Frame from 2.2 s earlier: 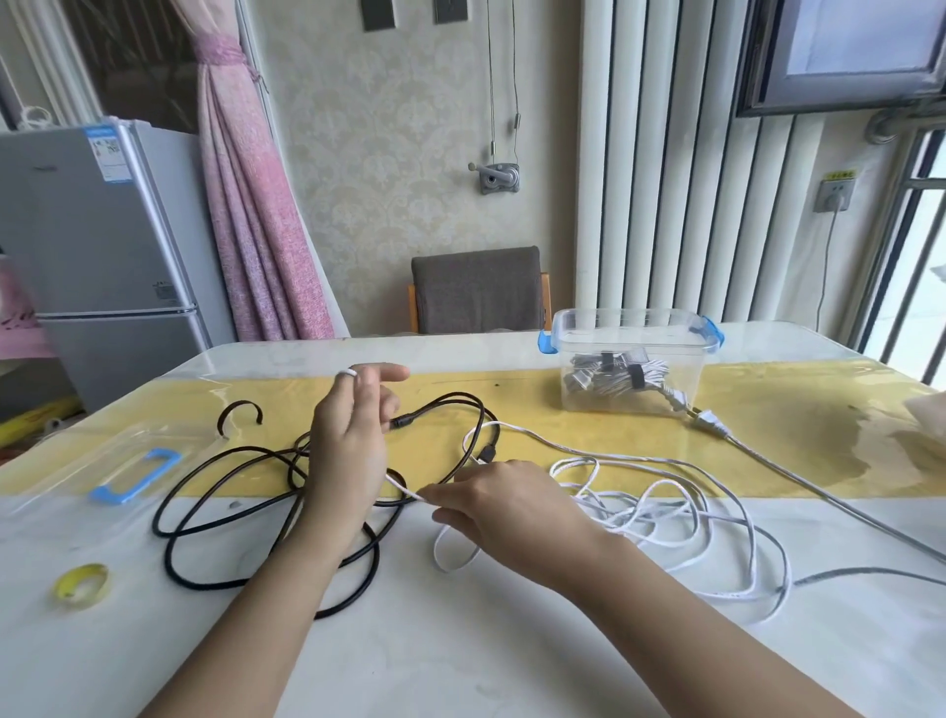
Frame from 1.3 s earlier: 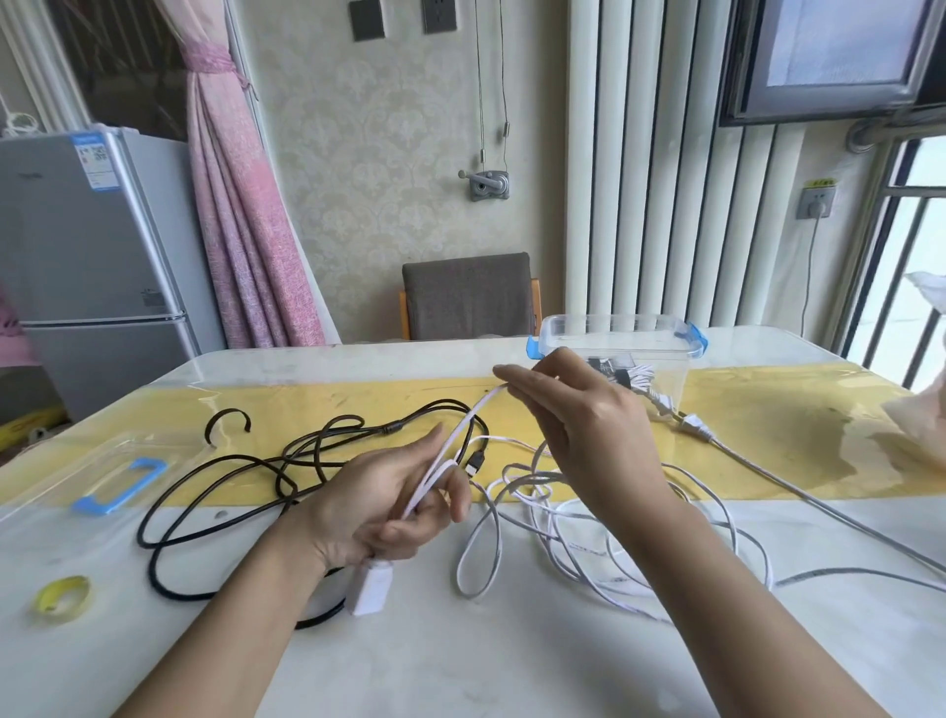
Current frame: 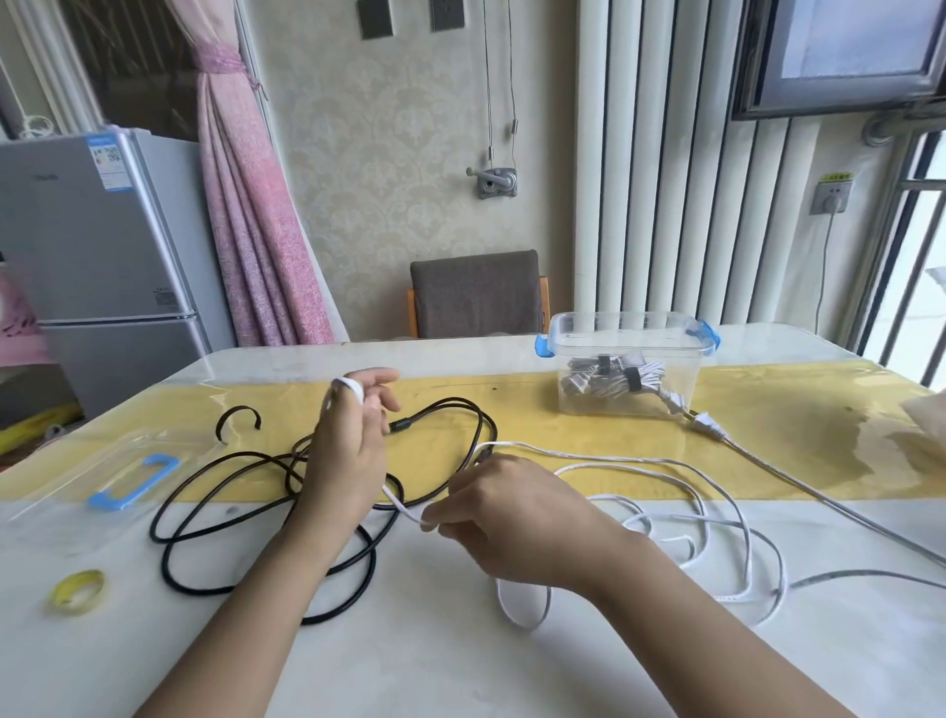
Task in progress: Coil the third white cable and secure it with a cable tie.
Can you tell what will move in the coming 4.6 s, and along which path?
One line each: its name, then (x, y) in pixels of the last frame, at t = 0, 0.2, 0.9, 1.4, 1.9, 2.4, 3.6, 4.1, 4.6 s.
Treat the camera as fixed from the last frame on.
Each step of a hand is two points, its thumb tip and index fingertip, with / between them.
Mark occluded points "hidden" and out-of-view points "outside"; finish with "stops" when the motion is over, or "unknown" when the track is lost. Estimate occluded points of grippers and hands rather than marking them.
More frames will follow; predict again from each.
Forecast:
white extension cable: (503, 511) (522, 524) (543, 506) (506, 498) (500, 523) (539, 525) (513, 498) (507, 509) (504, 518)
left hand: (369, 394)/(393, 385) (436, 445)/(458, 467) (417, 415)/(385, 443) (292, 384)/(289, 359) (273, 377)/(299, 368) (407, 425)/(419, 479) (302, 395)/(281, 390) (296, 370)/(304, 377) (415, 427)/(414, 470)
right hand: (449, 517)/(427, 537) (464, 497)/(473, 501) (565, 384)/(581, 407) (509, 440)/(500, 441) (435, 528)/(467, 534) (500, 409)/(492, 411) (555, 460)/(517, 468) (472, 502)/(441, 535) (498, 455)/(465, 465)

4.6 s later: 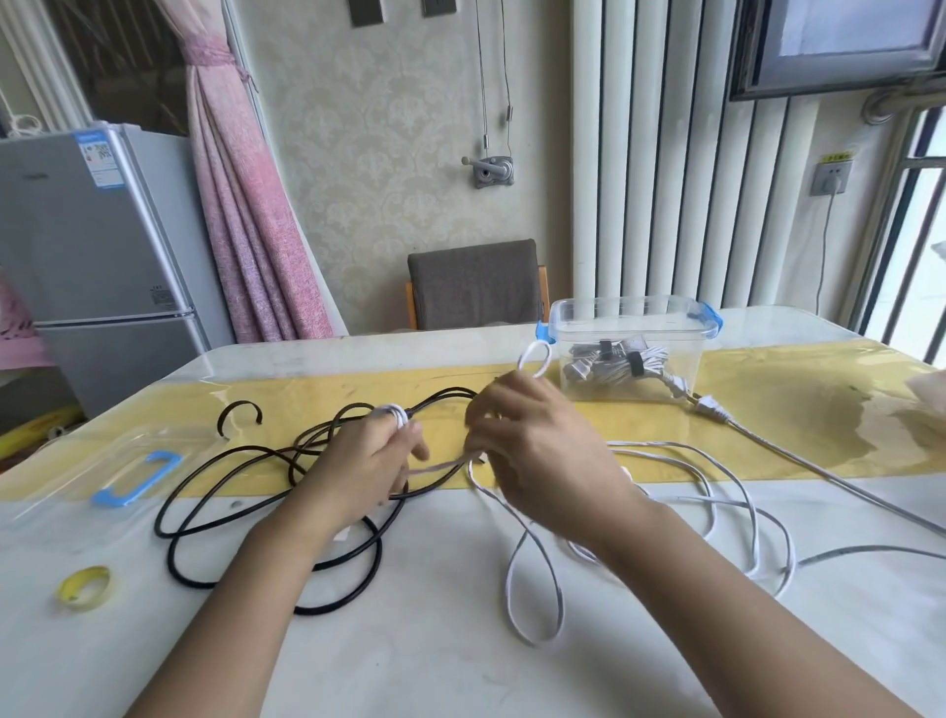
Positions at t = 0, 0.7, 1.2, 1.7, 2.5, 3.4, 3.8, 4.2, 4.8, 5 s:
white extension cable: (510, 503) (540, 482) (520, 474) (494, 491) (529, 489) (531, 516) (545, 490) (532, 481) (493, 496) (487, 494)
left hand: (418, 416)/(418, 458) (424, 456)/(372, 489) (392, 400)/(363, 447) (433, 428)/(395, 464) (385, 376)/(393, 379) (421, 428)/(431, 455) (459, 433)/(437, 503) (446, 421)/(411, 486) (450, 425)/(417, 479) (469, 430)/(423, 485)
right hand: (502, 441)/(469, 452) (566, 361)/(572, 374) (630, 394)/(613, 358) (452, 434)/(443, 441) (467, 482)/(459, 490) (476, 497)/(463, 504) (535, 411)/(516, 414) (630, 413)/(587, 405) (476, 439)/(431, 410) (458, 420)/(445, 435)

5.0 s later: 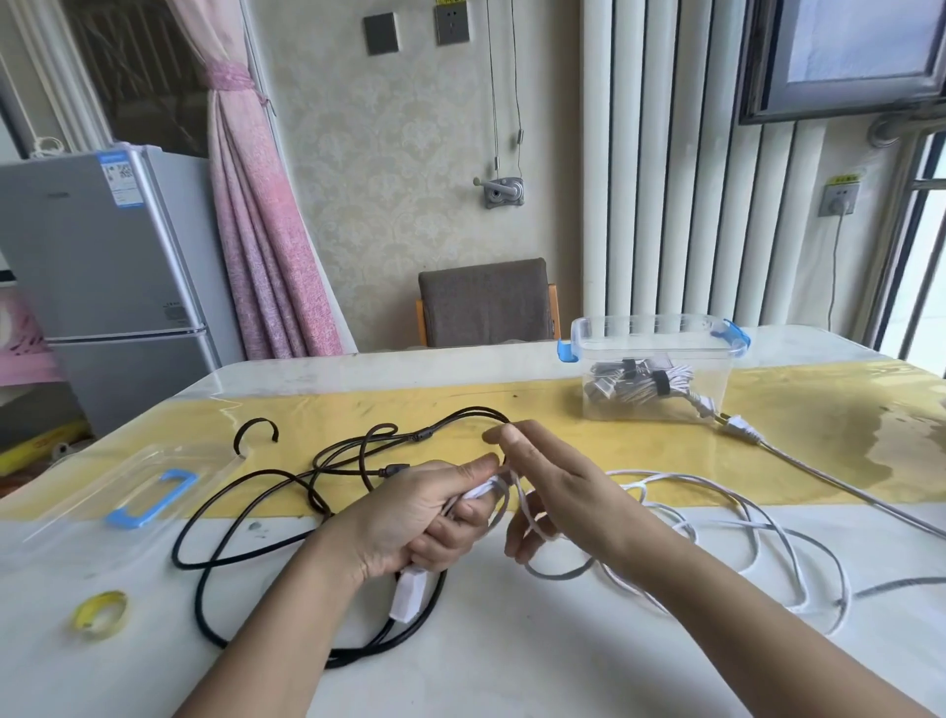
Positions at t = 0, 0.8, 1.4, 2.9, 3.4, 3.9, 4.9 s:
white extension cable: (525, 518) (530, 510) (567, 505) (579, 490) (571, 490) (548, 498) (504, 489)
left hand: (504, 451)/(458, 509) (475, 407)/(491, 413) (487, 372)/(510, 377) (389, 373)/(377, 419) (305, 387)/(310, 412) (473, 383)/(454, 428) (420, 356)/(440, 337)
right hand: (495, 440)/(478, 456) (517, 461)/(513, 478) (520, 478)/(511, 486) (604, 393)/(582, 423) (719, 433)/(704, 417) (497, 455)/(485, 429) (495, 487)/(525, 511)

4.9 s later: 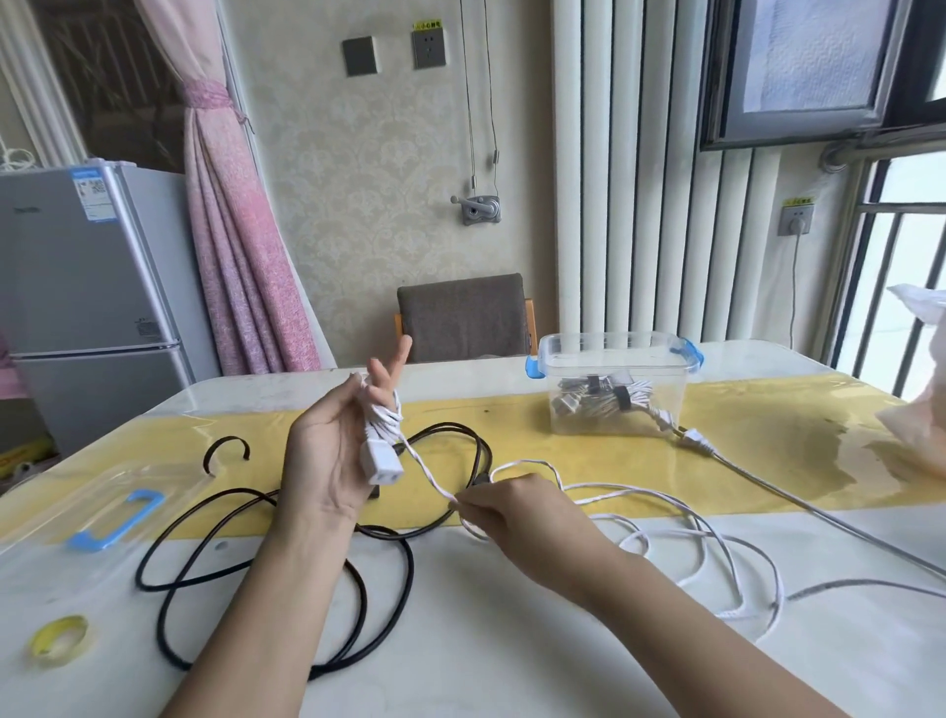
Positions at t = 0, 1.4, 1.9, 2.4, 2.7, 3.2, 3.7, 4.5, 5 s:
white extension cable: (466, 503) (515, 504) (502, 455) (457, 505) (463, 515) (506, 508) (501, 488) (464, 503) (474, 485)
left hand: (384, 377)/(405, 358) (421, 411)/(376, 466) unknown
right hand: (458, 502)/(487, 525) (599, 380)/(572, 399) (526, 451)/(536, 463) (455, 510)/(464, 524) (463, 522)/(480, 540) (584, 419)/(553, 417) (596, 425)/(588, 433) (498, 521)/(466, 543) (513, 480)/(480, 500)

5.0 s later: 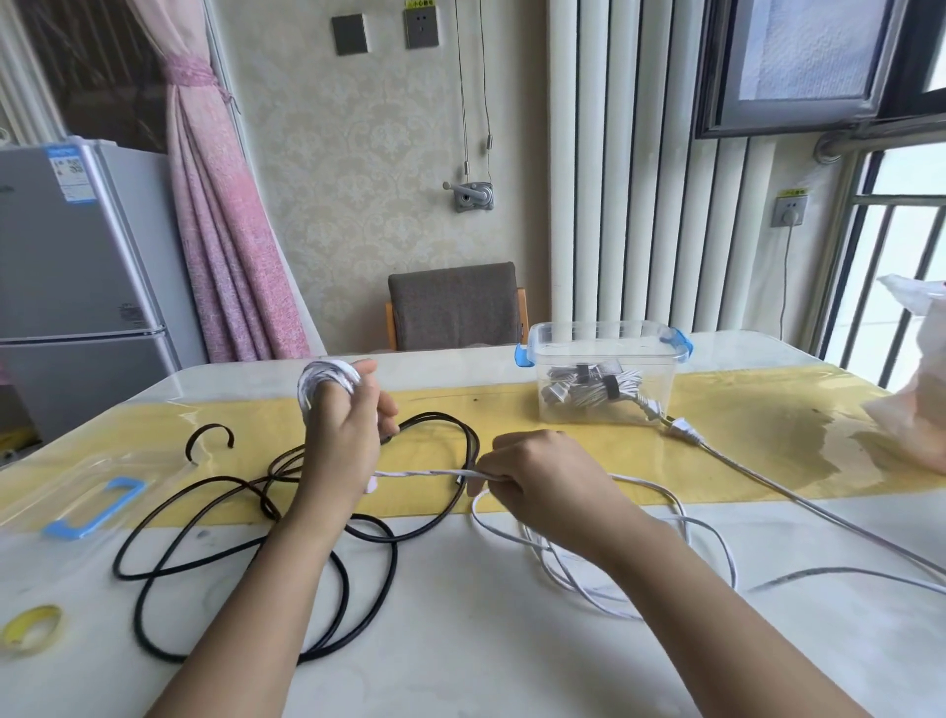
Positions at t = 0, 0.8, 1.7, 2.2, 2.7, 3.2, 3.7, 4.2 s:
white extension cable: (458, 474) (481, 488) (488, 491) (487, 491) (500, 472) (494, 485) (500, 490) (474, 471)
left hand: (357, 368)/(374, 370) (457, 444)/(464, 510) (472, 443)/(432, 490) (470, 415)/(442, 462) (489, 427)/(432, 459) (484, 412)/(452, 462) (494, 418)/(475, 474) (453, 386)/(456, 417)
right hand: (498, 469)/(465, 489) (533, 413)/(503, 419) (506, 471)/(485, 478) (476, 442)/(490, 448) (537, 375)/(539, 432) (535, 396)/(518, 418) (545, 380)/(529, 404) (503, 428)/(496, 465)

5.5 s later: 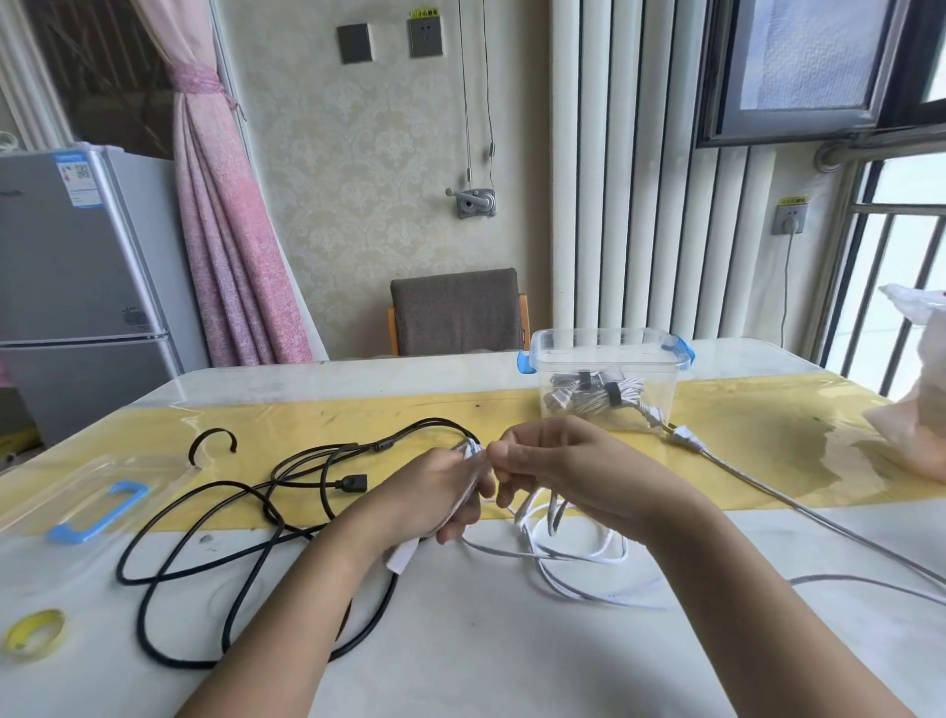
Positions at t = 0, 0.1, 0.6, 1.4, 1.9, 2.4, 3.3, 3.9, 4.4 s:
white extension cable: (473, 496) (471, 505) (481, 502) (417, 441) (413, 439) (357, 440) (344, 437) (408, 460) (463, 494)
left hand: (500, 450)/(483, 497) (506, 469)/(492, 506) (490, 443)/(459, 526) (392, 368)/(399, 399) (369, 365)/(386, 396) (298, 386)/(309, 387) (315, 408)/(293, 406) (414, 409)/(424, 431) (471, 431)/(464, 510)
right hand: (480, 454)/(494, 488) (493, 447)/(506, 487) (560, 394)/(574, 386) (548, 387)/(547, 419) (551, 391)/(538, 407) (469, 477)/(473, 493) (478, 506)/(518, 526) (453, 512)/(466, 529) (497, 439)/(489, 436)

